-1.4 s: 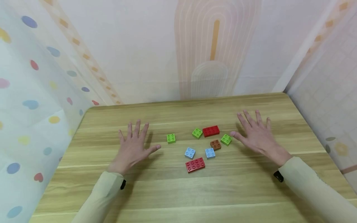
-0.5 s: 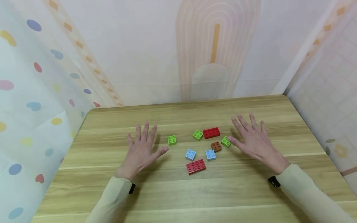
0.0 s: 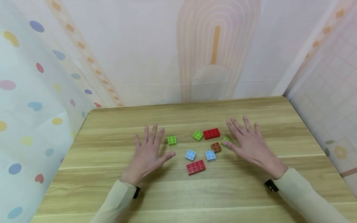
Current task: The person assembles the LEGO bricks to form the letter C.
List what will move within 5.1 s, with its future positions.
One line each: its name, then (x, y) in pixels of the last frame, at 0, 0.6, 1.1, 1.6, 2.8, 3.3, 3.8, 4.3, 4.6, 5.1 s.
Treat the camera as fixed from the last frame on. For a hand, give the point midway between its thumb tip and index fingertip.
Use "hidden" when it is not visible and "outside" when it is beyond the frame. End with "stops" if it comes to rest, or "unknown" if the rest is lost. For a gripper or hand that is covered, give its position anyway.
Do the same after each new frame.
light blue square brick: (211, 155) (211, 155) (211, 155) (211, 155) (213, 157) (214, 162) (212, 164) stops
left hand: (161, 140) (170, 148) (179, 157) (184, 163) (186, 168) stops
right hand: (217, 132) (208, 140) (203, 147) (201, 153) (203, 156) (204, 161) (202, 164) (200, 165) stops

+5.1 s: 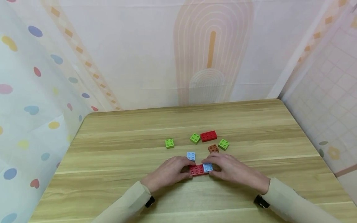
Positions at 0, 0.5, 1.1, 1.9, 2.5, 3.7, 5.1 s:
light blue square brick: (191, 156) (191, 156) (191, 156) (189, 157) (189, 163) (190, 169) (193, 168)
left hand: (186, 169) (183, 158) (185, 155) (182, 156) (182, 162) (184, 168) (185, 168)

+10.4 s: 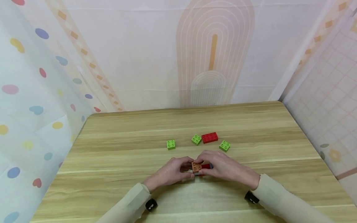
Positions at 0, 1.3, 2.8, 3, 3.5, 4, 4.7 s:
left hand: (188, 169) (187, 168) (169, 144) (167, 142) (166, 141) (165, 144) (167, 147)

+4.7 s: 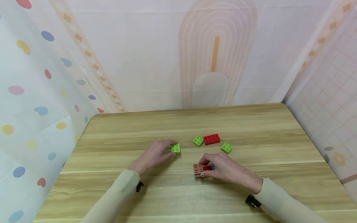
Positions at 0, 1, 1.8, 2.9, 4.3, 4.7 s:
lime green square brick: (176, 149) (185, 157) (193, 163) (198, 166) stops
left hand: (168, 148) (179, 157) (186, 163) (191, 165) stops

